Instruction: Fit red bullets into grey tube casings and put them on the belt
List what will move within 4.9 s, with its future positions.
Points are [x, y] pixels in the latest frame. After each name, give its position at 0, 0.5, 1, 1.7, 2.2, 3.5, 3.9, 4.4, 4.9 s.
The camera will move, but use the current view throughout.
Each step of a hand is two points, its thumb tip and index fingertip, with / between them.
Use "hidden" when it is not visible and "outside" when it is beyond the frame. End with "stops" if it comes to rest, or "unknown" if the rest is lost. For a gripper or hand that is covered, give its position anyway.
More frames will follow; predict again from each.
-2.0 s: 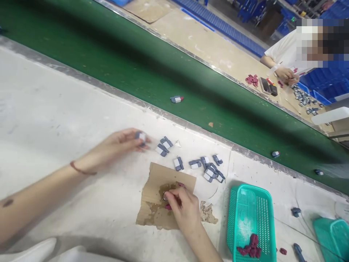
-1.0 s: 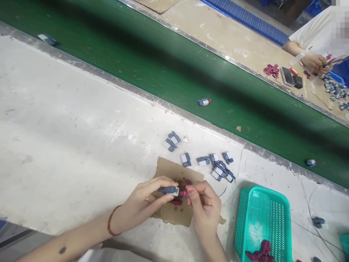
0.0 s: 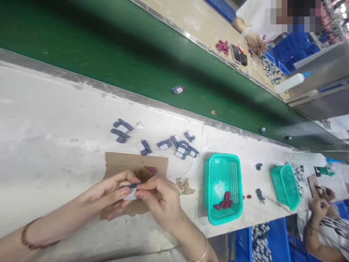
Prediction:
grey tube casing: [130, 192] [141, 98] [217, 115] stops
red bullet: [138, 191] [150, 95] [223, 114] stops
grey tube casing: [120, 135] [120, 135] [120, 134] [102, 153] [104, 162] hidden [154, 170] [148, 86] [187, 98]
red bullet: hidden hidden hidden [124, 181] [122, 178] [136, 177] [163, 171] [157, 86] [195, 99]
left hand: [132, 187]/[139, 189] [150, 97]/[144, 93] [116, 135]/[125, 129] [101, 151]/[108, 155] [115, 165]/[117, 158] unknown
right hand: [136, 194]/[131, 193] [219, 206]/[217, 206] unknown

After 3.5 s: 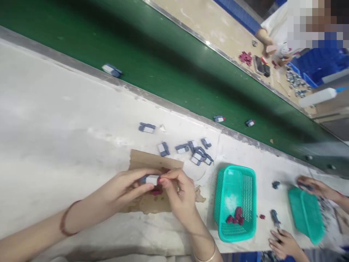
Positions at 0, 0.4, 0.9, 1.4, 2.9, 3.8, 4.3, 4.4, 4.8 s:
grey tube casing: hidden [179, 176] [185, 99] [220, 113] stops
red bullet: [161, 180] [186, 178] [194, 100] [227, 113] stops
grey tube casing: [112, 71] [112, 71] [112, 71] [152, 88] [133, 163] [144, 172] [161, 174] [166, 173] [168, 84]
red bullet: hidden hidden [235, 224] hidden [164, 180] [161, 179] [174, 174] [178, 175] [178, 85]
right hand: [163, 178]/[160, 182] [206, 197]/[199, 193] [234, 222]/[228, 221] unknown

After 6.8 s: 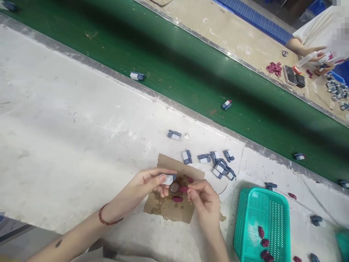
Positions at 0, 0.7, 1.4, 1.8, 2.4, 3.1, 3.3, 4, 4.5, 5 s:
grey tube casing: [169, 179] [173, 190] [207, 112] [216, 109] stops
red bullet: [184, 190] [182, 193] [217, 115] [223, 108] stops
grey tube casing: [137, 76] [137, 76] [137, 76] [184, 103] [180, 154] [154, 175] [159, 173] [164, 196] [164, 194] [192, 155]
red bullet: hidden hidden hidden [283, 256] [226, 218] [167, 188] [165, 187] [160, 193] [170, 196] [228, 229]
left hand: [171, 177]/[176, 174] [181, 190]/[184, 188] [209, 113]/[205, 108] [189, 108]/[187, 99] [185, 153]/[184, 145] [164, 171]/[166, 166] [166, 173]/[169, 166] [171, 184]/[161, 205] [173, 191]/[169, 202] unknown
right hand: [188, 188]/[186, 192] [184, 193]/[181, 198] [256, 229]/[251, 221] [265, 241]/[259, 236] [218, 205]/[215, 206] [177, 190]/[171, 196] [178, 190]/[172, 194] [181, 197]/[172, 198] [179, 196]/[175, 193] [199, 212]/[193, 210]

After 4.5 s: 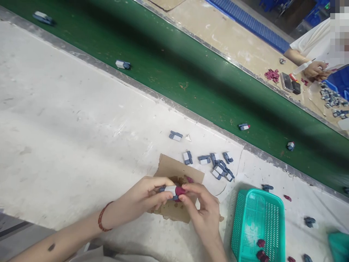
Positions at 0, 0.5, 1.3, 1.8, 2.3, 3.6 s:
grey tube casing: [169, 191] [195, 156] [223, 117] stops
red bullet: [180, 191] [232, 222] [227, 114] stops
grey tube casing: [123, 65] [123, 65] [152, 80] [159, 107] [160, 166] [171, 189]
red bullet: hidden hidden [259, 232] [247, 209] [173, 187] [180, 193]
right hand: [181, 195]/[177, 191] [200, 210]/[195, 208] [255, 231]/[253, 227] [246, 212]/[241, 204] [176, 192]/[171, 191] [180, 192]/[179, 195]

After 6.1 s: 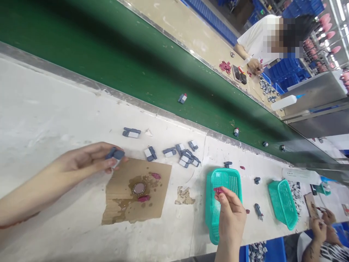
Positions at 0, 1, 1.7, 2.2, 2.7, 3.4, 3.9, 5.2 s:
grey tube casing: [115, 156] [95, 174] [110, 179] [113, 182] [141, 135] [171, 96] stops
red bullet: [218, 191] [131, 185] [134, 181] [129, 182] [153, 138] [178, 99] stops
grey tube casing: [82, 69] [82, 69] [82, 69] [82, 69] [82, 69] [114, 85] [99, 70] [136, 176]
red bullet: hidden hidden hidden hidden hidden [220, 197] [181, 182] [151, 179]
left hand: [120, 158]/[119, 153] [114, 175]/[120, 165] [123, 180]/[127, 175] [129, 185]/[121, 181] [147, 131]/[142, 125] [133, 85]/[126, 77] [112, 64]/[114, 76] [130, 174]/[132, 172]
right hand: [220, 192]/[220, 188] [140, 188]/[131, 190] [142, 184]/[142, 182] [137, 184]/[132, 186] [217, 199]/[213, 192] [222, 196]/[220, 196] [182, 185]/[181, 182] [152, 181]/[152, 181]

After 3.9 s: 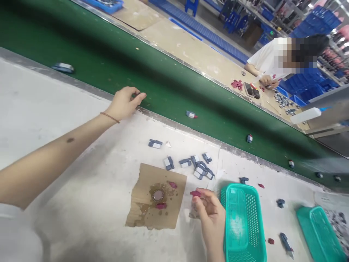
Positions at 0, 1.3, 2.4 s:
grey tube casing: [134, 96] [154, 185] [167, 181]
red bullet: [195, 194] [169, 187] [175, 183]
left hand: [148, 94]/[146, 101] [154, 180]/[154, 179] [172, 186]/[166, 179]
right hand: [196, 196]/[195, 193] [170, 190]/[169, 190] [175, 186]/[171, 185]

